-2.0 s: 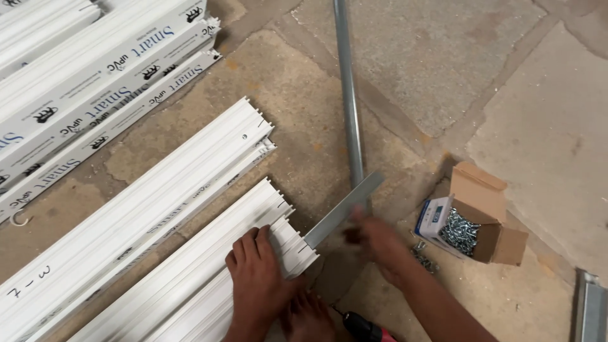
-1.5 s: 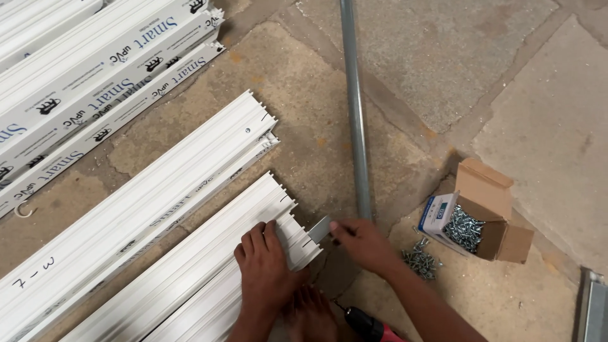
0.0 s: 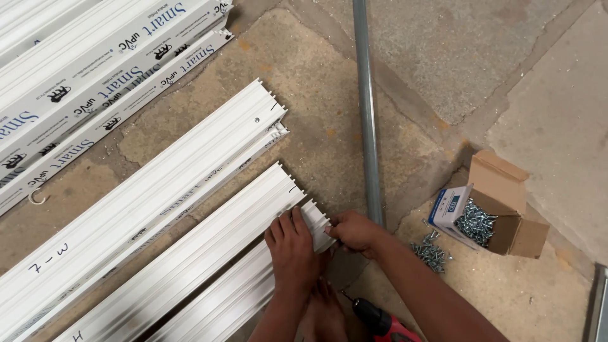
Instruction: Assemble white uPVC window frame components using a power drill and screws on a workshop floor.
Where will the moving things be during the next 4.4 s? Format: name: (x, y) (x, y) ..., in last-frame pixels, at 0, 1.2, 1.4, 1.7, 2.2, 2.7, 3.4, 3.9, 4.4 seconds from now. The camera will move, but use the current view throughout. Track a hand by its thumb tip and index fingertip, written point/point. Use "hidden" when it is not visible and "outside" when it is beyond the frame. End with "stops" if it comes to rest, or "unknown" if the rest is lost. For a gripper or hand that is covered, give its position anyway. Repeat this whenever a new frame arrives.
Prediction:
grey steel reinforcement bar: (368, 114) (368, 114) (368, 114) (368, 114) (368, 114) (362, 122) (363, 123) (404, 101) (414, 102)
white uPVC profile marked H-7: (237, 290) (233, 291) (233, 292) (234, 293) (234, 293) (231, 297) (275, 266) stops
white uPVC profile marked H-7: (181, 266) (181, 266) (181, 266) (181, 266) (181, 266) (181, 266) (165, 295) (206, 260) (238, 219)
left hand: (331, 251)/(294, 207) (331, 250)/(294, 209) (332, 249)/(295, 208) (331, 248)/(294, 209) (331, 249)/(295, 208) (327, 255)/(291, 213) (272, 247)/(241, 194) (264, 254)/(236, 196) (270, 254)/(239, 188)
right hand: (324, 229)/(323, 235) (319, 195)/(320, 229) (325, 193)/(320, 224) (323, 194)/(319, 225) (319, 193)/(315, 212) (345, 185)/(363, 179) (348, 148)/(344, 163) (372, 119)/(360, 133) (360, 137)/(349, 149)

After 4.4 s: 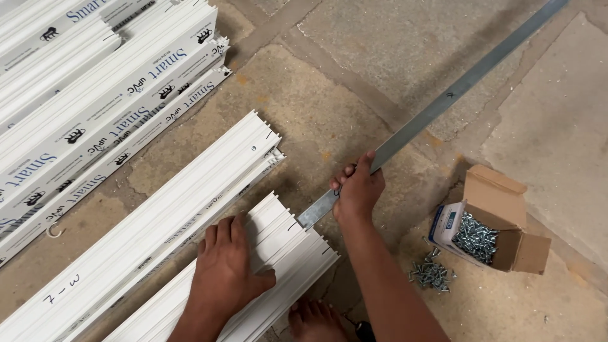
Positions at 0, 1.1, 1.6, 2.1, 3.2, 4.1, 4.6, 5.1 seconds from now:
grey steel reinforcement bar: (432, 112) (433, 105) (445, 96) (443, 100) (380, 142) (313, 199) (307, 192) hidden
white uPVC profile marked H-7: (195, 290) (199, 288) (200, 289) (210, 286) (173, 298) (162, 309) (138, 318) (129, 322)
left hand: (270, 283)/(238, 211) (277, 275)/(245, 206) (278, 275)/(246, 208) (279, 273)/(245, 201) (271, 268)/(242, 202) (273, 266)/(243, 203) (273, 252)/(245, 198) (282, 248)/(246, 196)
right hand: (372, 150)/(360, 164) (344, 172)/(333, 176) (458, 93)/(428, 97) (376, 150)/(361, 156) (352, 168)/(345, 173) (313, 207)/(351, 177) (330, 171)/(329, 174) (303, 185)/(302, 199)

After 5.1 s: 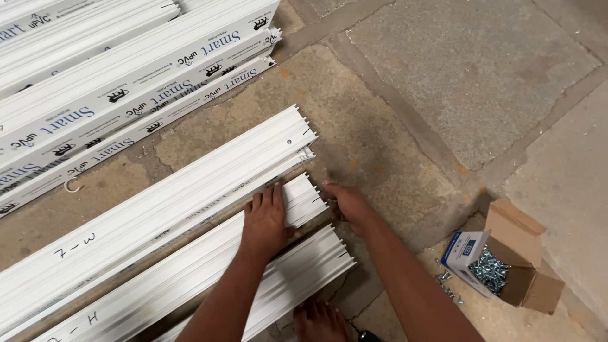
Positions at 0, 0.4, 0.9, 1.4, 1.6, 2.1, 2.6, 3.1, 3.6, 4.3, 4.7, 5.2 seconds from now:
white uPVC profile marked H-7: (171, 269) (217, 246) (223, 245) (221, 251) (207, 271) (125, 304) (121, 305) (122, 312) (123, 314) outside outside outside
left hand: (298, 236)/(276, 183) (305, 225)/(284, 173) (305, 223)/(282, 172) (305, 228)/(280, 178) (305, 240)/(283, 192) (291, 248)/(272, 197) (289, 247)/(268, 195) (286, 250)/(265, 200) (288, 250)/(265, 199) (279, 255)/(254, 210) outside outside
right hand: (326, 183)/(321, 197) (317, 189)/(327, 185) (312, 183)/(315, 184) (308, 190)/(315, 191) (311, 205)/(318, 205) (304, 213)/(310, 215) (305, 180)/(308, 211) (302, 198)/(302, 215) (301, 198)/(303, 216) (310, 194)/(313, 208) (338, 175)/(341, 174) (273, 130)/(263, 124)

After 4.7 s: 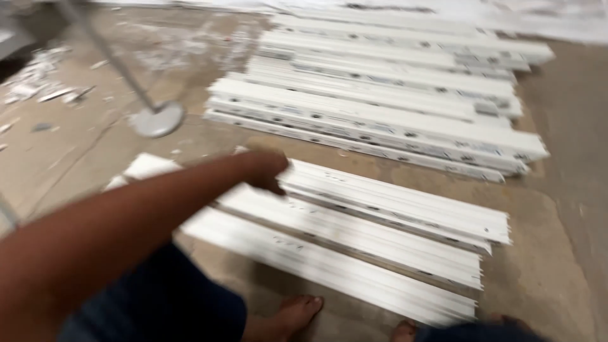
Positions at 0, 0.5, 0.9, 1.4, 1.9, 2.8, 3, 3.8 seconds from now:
white uPVC profile marked H-7: (304, 219) (304, 219) (234, 220) (237, 224) (243, 222) (234, 221) (234, 223) (267, 219)
left hand: (281, 201)/(284, 177) (162, 182)/(146, 176) (177, 207)/(169, 205) (179, 196)/(170, 195) (196, 202)/(195, 206) (180, 178)/(187, 193) (178, 179)/(187, 196) (268, 150)/(269, 149)
right hand: (500, 317)/(504, 323) (484, 214)/(480, 207) (226, 237)/(235, 210) (219, 232)/(228, 196) (238, 241)/(252, 207) (239, 245)/(247, 212) (238, 246)/(247, 213) (421, 241)/(444, 222)

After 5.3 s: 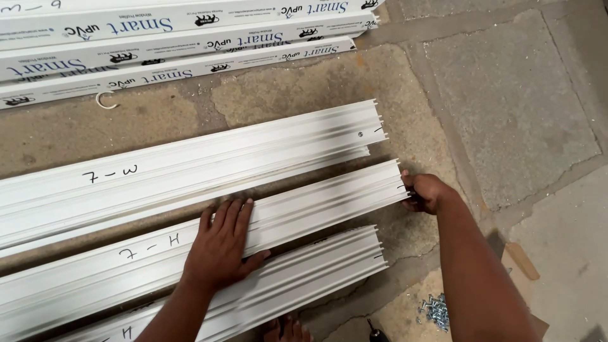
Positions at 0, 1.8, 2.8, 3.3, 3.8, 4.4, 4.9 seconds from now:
white uPVC profile marked H-7: (271, 288) (271, 288) (271, 288) (271, 288) (271, 288) (143, 339) (146, 333)
white uPVC profile marked H-7: (204, 242) (122, 266) (92, 290) (115, 283) (72, 280) stops
left hand: (272, 251)/(249, 197) outside outside outside outside outside/(200, 303) outside/(200, 273)

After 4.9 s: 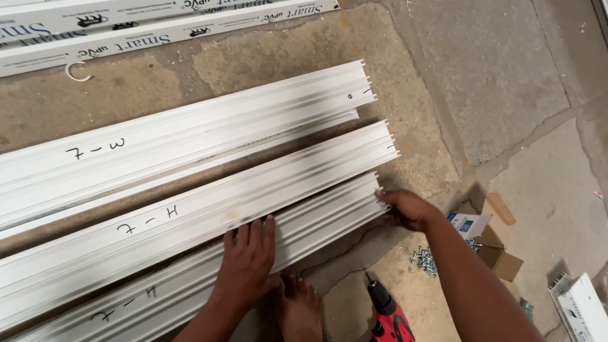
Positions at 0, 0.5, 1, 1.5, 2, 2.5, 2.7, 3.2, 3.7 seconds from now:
white uPVC profile marked H-7: (204, 283) (210, 284) (214, 269) outside outside outside outside outside outside
left hand: (277, 282)/(269, 214) (286, 275)/(278, 216) outside outside outside outside outside outside outside
right hand: (377, 189)/(371, 199) (390, 169)/(375, 194) (282, 228)/(279, 214) unknown

